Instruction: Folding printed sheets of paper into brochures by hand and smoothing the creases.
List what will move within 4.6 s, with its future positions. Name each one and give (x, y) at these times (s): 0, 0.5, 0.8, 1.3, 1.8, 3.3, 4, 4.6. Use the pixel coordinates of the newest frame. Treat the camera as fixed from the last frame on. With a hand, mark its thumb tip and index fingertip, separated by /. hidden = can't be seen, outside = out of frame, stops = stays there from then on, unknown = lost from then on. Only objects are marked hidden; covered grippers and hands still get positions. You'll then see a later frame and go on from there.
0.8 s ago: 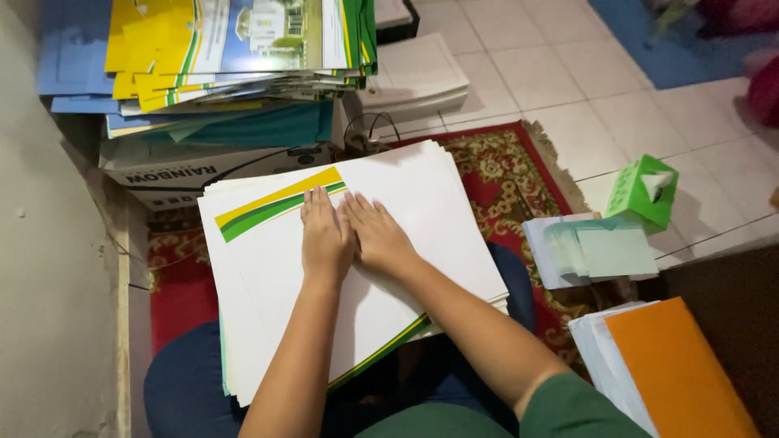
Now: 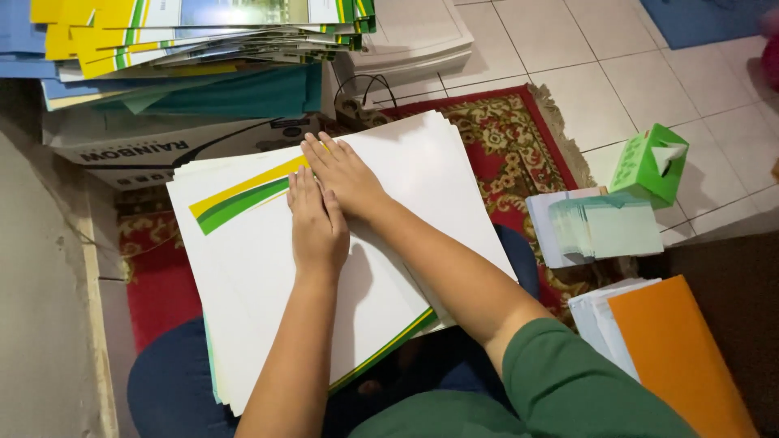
right hand: (314, 183)/(302, 146) (358, 253)/(348, 214) (360, 253)/(348, 212) (320, 188)/(309, 148) (361, 256)/(350, 216) (328, 201)/(314, 164) (356, 233)/(345, 195) (341, 203)/(327, 163)

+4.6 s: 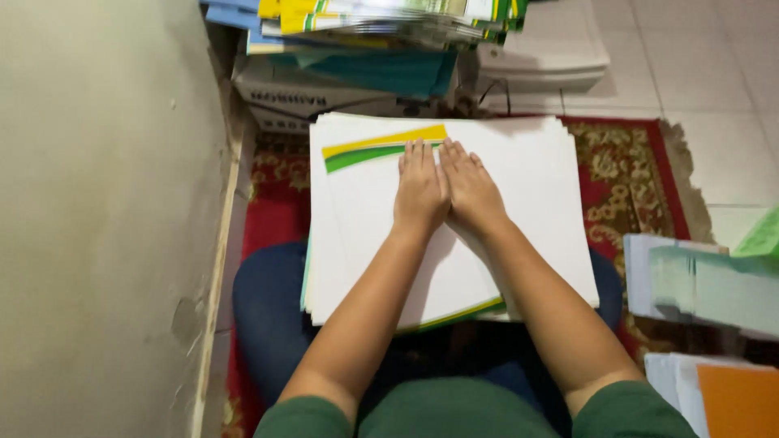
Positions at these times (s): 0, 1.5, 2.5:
folded white brochure sheet with yellow and green stripes: (407, 236) (390, 247) (401, 226)
left hand: (442, 168)/(429, 145) (452, 164)/(437, 136) (435, 151)/(418, 129)
right hand: (442, 184)/(438, 147) (463, 249)/(467, 214) (436, 177)/(438, 141)

